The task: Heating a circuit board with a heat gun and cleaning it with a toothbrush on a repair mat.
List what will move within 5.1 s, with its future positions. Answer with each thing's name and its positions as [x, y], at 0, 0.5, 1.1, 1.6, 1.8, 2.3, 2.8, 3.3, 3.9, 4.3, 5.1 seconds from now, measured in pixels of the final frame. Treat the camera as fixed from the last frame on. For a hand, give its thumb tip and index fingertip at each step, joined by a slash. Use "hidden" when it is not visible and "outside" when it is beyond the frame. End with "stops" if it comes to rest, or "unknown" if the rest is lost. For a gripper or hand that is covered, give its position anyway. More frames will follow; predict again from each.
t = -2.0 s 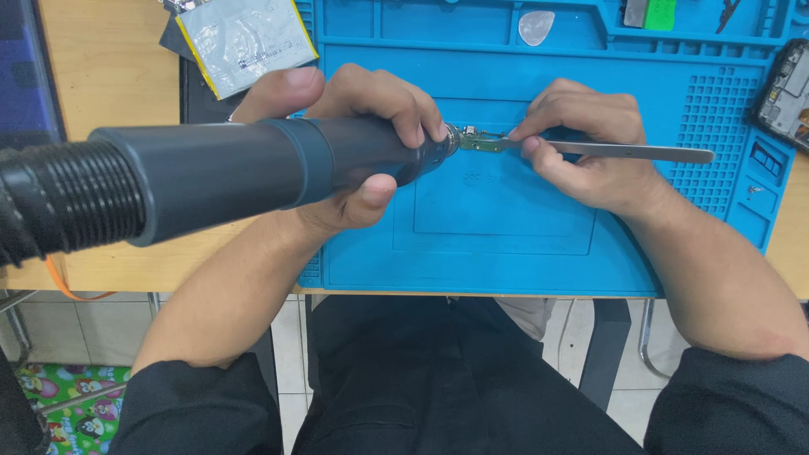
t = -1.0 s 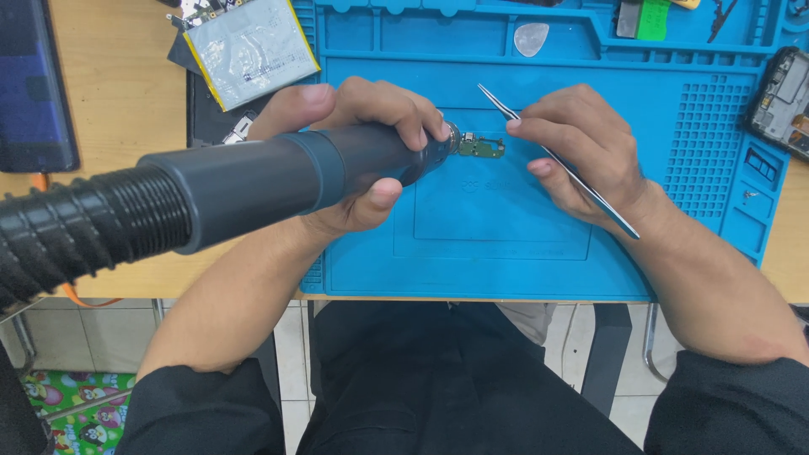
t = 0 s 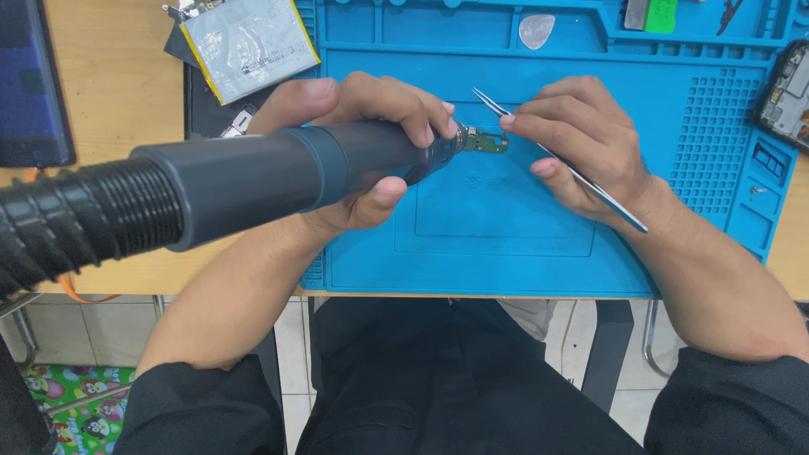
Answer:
gray heat gun: [308, 168] [317, 175] [317, 178] [317, 152] [311, 156] [309, 163] [310, 163] [314, 180] [314, 183] [292, 166] [337, 197]
metal tweezers: [559, 159] [584, 134] [600, 126] [601, 170] [588, 167] [568, 186] [565, 189] [568, 190] [571, 188] [569, 188] [599, 165]
left hand: [395, 188]/[328, 101] [397, 194]/[331, 110] [397, 196]/[332, 114] [401, 166]/[332, 74] [399, 174]/[334, 85] [397, 181]/[321, 95] [393, 189]/[333, 96] [402, 201]/[426, 141] [400, 203]/[414, 129] [381, 180]/[306, 104] [434, 233]/[442, 103]
right hand: [536, 170]/[507, 124] [541, 126]/[527, 94] [581, 113]/[552, 59] [549, 140]/[513, 149] [543, 137]/[512, 145] [519, 164]/[505, 151] [514, 166]/[503, 153] [520, 165]/[507, 152] [521, 164]/[508, 151] [518, 166]/[507, 151] [567, 137]/[525, 131]

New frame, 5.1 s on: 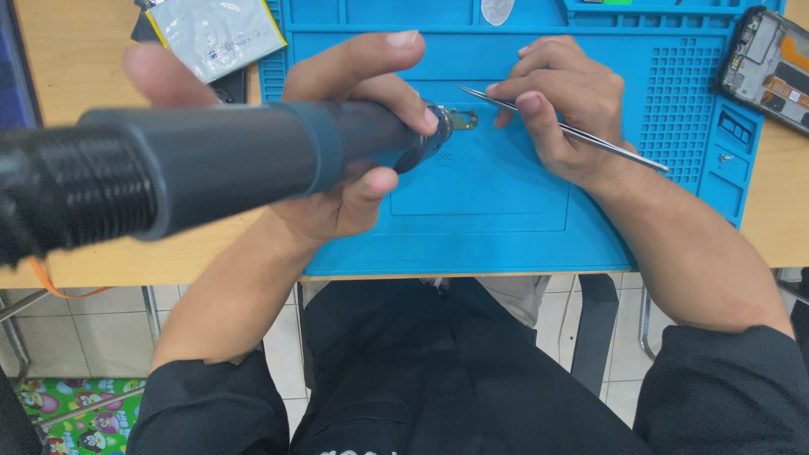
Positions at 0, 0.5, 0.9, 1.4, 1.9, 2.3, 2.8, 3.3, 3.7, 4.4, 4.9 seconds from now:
gray heat gun: [288, 149] [281, 85] [332, 104] [317, 287] [406, 260] [414, 280] [405, 273] [401, 273] [395, 271] [379, 240] [386, 244]
metal tweezers: [562, 128] [564, 122] [570, 113] [561, 112] [560, 114] [553, 119] [566, 108] stops
left hand: [386, 183]/[389, 54] [369, 131]/[309, 41] [420, 150]/[418, 81] [401, 270]/[381, 230] [473, 312]/[437, 291] [481, 344]/[452, 307] [470, 326]/[444, 296] [466, 319]/[435, 296] [459, 320]/[433, 291] [445, 273]/[417, 256] [454, 282]/[429, 260]
right hand: [527, 100]/[491, 101] [527, 94]/[492, 94] [538, 82]/[499, 83] [515, 90]/[488, 83] [513, 94]/[485, 107] [492, 108]/[476, 130] [508, 87]/[486, 108] stops

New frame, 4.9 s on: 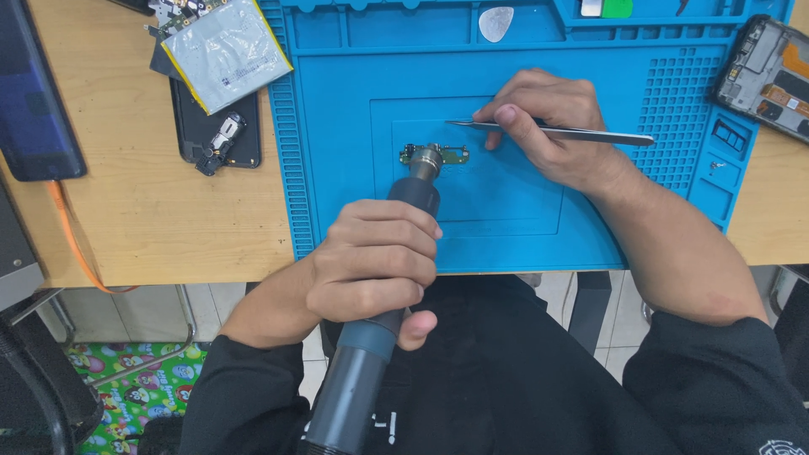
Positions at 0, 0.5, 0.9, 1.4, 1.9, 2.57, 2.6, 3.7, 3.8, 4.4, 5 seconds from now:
gray heat gun: [383, 283] [397, 287] [390, 285] [390, 286] [393, 287] [392, 284] [391, 284] [214, 291] outside hidden hidden
metal tweezers: [549, 131] [547, 133] [547, 131] [549, 130] [549, 131] [548, 131] [548, 131] [560, 118] [542, 119] [532, 106] [535, 109]
left hand: [438, 318]/[419, 294] [453, 325]/[428, 296] [446, 321]/[425, 296] [446, 321]/[425, 295] [449, 323]/[425, 296] [447, 320]/[425, 295] [446, 319]/[425, 294] [256, 279]/[262, 250] outside/[55, 291] outside [9, 386]/outside
right hand: [497, 112]/[479, 120] [496, 112]/[478, 122] [497, 111]/[477, 119] [499, 111]/[478, 119] [499, 111]/[478, 119] [498, 111]/[478, 117] [498, 111]/[478, 117] [540, 97]/[482, 83] [522, 106]/[473, 79] [493, 93]/[476, 63] [498, 96]/[480, 74]

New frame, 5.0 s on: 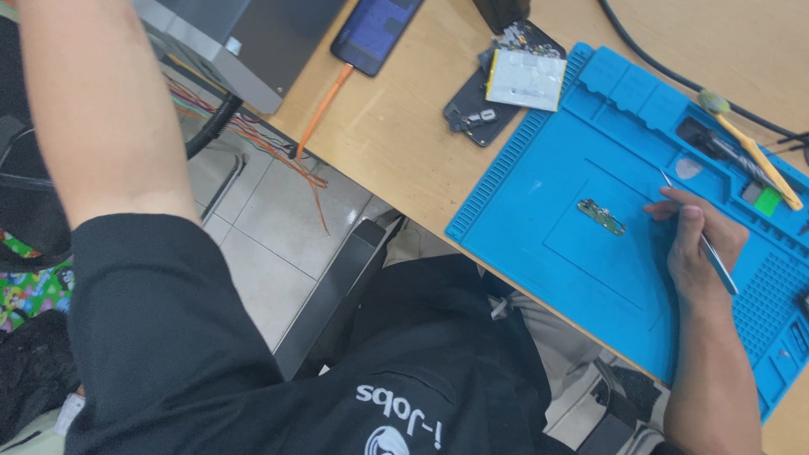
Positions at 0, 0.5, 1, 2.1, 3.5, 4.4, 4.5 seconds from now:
metal tweezers: [699, 234] [699, 232] [700, 236] [667, 231] [676, 241] [625, 252] [625, 253]
small green circuit board: [602, 216] [602, 216] [632, 208] [636, 196] stops
left hand: [338, 144]/[320, 102] [576, 212]/[597, 181] [618, 207]/[619, 198] [625, 174]/[636, 174] [623, 185]/[639, 177] [613, 192]/[625, 176] [612, 193]/[624, 178]
right hand: [689, 208]/[660, 196] [680, 213]/[669, 189] [687, 224]/[658, 207] [639, 213]/[641, 198] [645, 216]/[644, 206] [619, 223]/[609, 212] [633, 220]/[634, 202]

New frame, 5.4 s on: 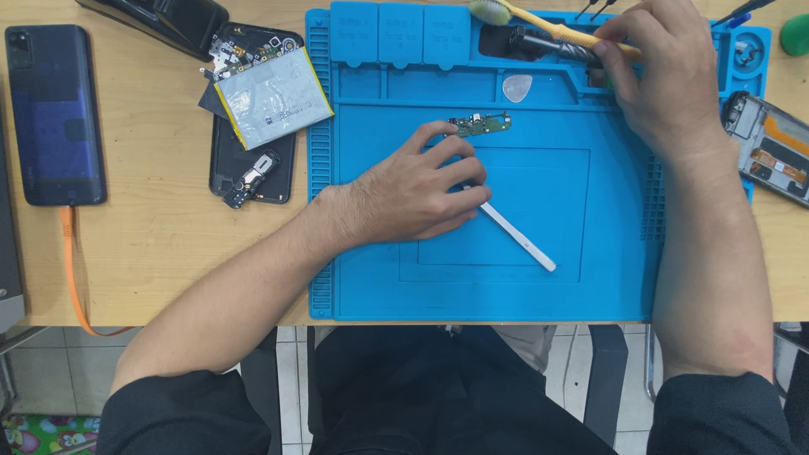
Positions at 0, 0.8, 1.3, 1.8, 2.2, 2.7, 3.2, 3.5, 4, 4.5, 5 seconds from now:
small green circuit board: [478, 125] [481, 124] [480, 123] [480, 123] [480, 123] [491, 118] [498, 119] [512, 122] [520, 120] [521, 123] [523, 136]
yellow toothbrush: [562, 33] [557, 104] [551, 134] [551, 127] [543, 134] [587, 121] [573, 128] [565, 128] [599, 105] [612, 101] [596, 97]
left hand: [479, 208]/[486, 191] [454, 137]/[468, 118] [557, 300]/[554, 291] unknown
right hand: [599, 41]/[606, 34] [600, 115]/[602, 93] [589, 157]/[569, 126] [599, 146]/[575, 117] [580, 160]/[554, 130] [626, 151]/[604, 125] [613, 150]/[591, 124] [613, 148]/[592, 121] [638, 124]/[621, 96] [646, 119]/[630, 92] [630, 114]/[617, 89]

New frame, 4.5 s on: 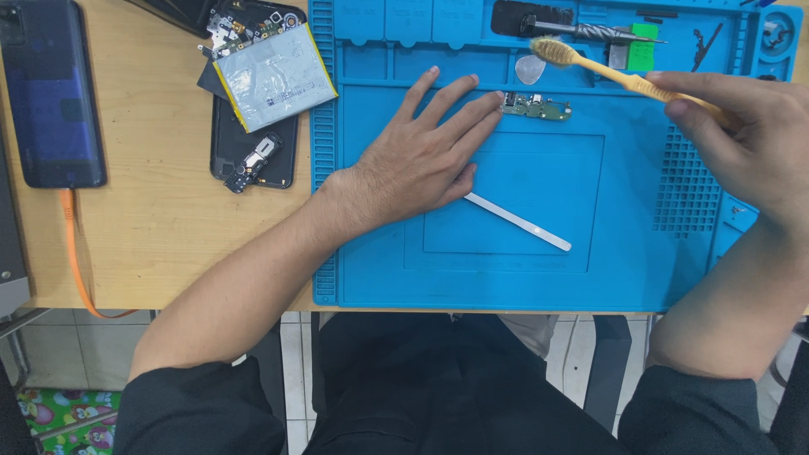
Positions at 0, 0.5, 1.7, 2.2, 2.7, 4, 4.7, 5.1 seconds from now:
small green circuit board: [536, 106] [537, 120] [515, 107] stops
yellow toothbrush: [633, 83] [616, 77] [585, 133] [591, 145] [567, 141] [557, 146] [583, 135] [604, 120]
left hand: [477, 164]/[502, 111] [484, 165]/[521, 112] [478, 160]/[498, 115] [477, 161]/[495, 115] stops
right hand: [667, 103]/[652, 74] [652, 97]/[639, 70] [615, 153]/[600, 125] [618, 167]/[597, 138] [599, 164]/[582, 136] [579, 176]/[566, 143] [612, 152]/[597, 124] [627, 134]/[615, 110]

